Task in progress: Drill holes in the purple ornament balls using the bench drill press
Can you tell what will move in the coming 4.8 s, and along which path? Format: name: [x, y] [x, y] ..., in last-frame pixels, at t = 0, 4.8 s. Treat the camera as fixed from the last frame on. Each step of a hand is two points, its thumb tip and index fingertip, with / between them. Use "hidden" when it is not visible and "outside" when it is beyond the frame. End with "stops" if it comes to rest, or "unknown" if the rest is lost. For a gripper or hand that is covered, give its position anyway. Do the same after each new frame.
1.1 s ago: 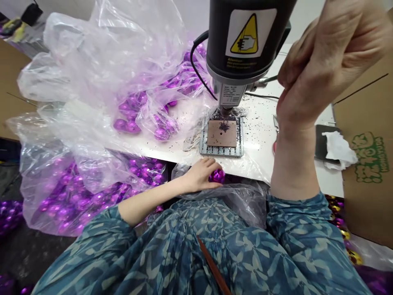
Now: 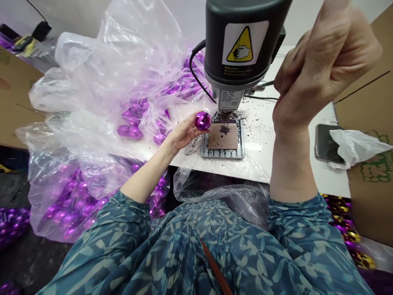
drill press feed lever with red knob: [310, 64] [302, 19]
left hand: [200, 113]/[204, 113] [218, 129]/[214, 119]
right hand: outside/[285, 63] outside

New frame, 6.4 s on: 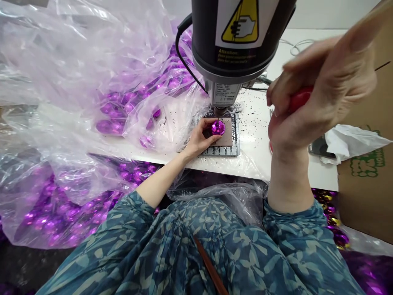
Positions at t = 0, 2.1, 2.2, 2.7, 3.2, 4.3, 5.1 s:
drill press feed lever with red knob: [299, 100] [321, 33] [323, 32] [324, 33] [321, 37] [289, 102] [285, 115]
purple ornament ball: hidden hidden [166, 105] [206, 121] [215, 125] stops
right hand: [343, 40]/[289, 27] outside outside unknown

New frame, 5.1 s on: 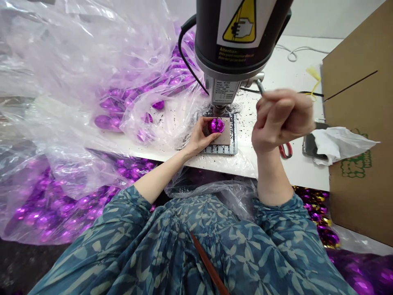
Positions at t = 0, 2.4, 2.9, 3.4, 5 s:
drill press feed lever with red knob: [279, 113] [301, 20] [299, 52] [296, 95] [318, 36]
purple ornament ball: [158, 104] [208, 124] [218, 126] [217, 125] hidden
left hand: [221, 135]/[214, 120] [210, 127]/[207, 118] [219, 134]/[215, 119] [218, 134]/[214, 119] [161, 105]/[164, 98]
right hand: [283, 101]/[254, 93] outside/[303, 1] unknown

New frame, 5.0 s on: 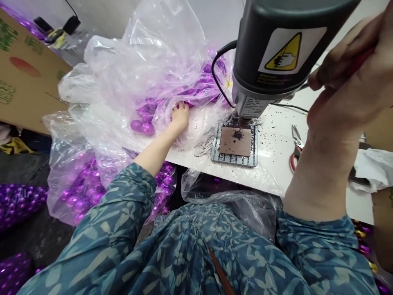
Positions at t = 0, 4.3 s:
purple ornament ball: [181, 105] [236, 138]
left hand: [185, 114]/[189, 108] [240, 146]/[234, 131]

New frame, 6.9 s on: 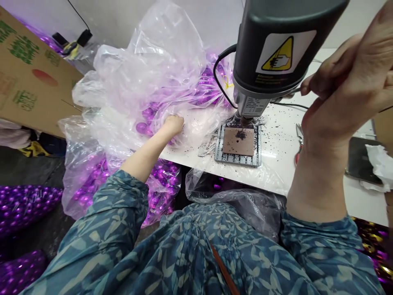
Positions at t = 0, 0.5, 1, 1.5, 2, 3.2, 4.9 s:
drill press feed lever with red knob: [344, 80] [346, 72] [341, 82] [344, 83] [344, 85] [309, 128] hidden
purple ornament ball: hidden [220, 129] [227, 132] [238, 135] [243, 138] [242, 138] hidden

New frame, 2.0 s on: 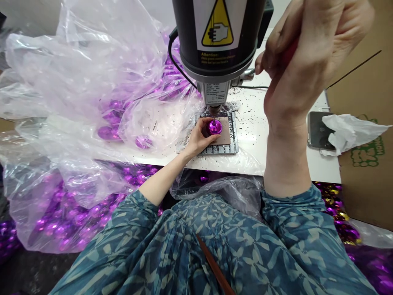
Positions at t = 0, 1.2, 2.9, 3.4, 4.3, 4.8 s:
drill press feed lever with red knob: [289, 54] [270, 107] hidden hidden [291, 31] [290, 30]
purple ornament ball: [144, 142] [144, 142] hidden hidden [158, 113] [191, 122]
left hand: [222, 135]/[212, 120] [221, 136]/[212, 121] [149, 135]/[153, 134] [147, 129]/[148, 126] [166, 111]/[166, 109] [192, 115]/[194, 115]

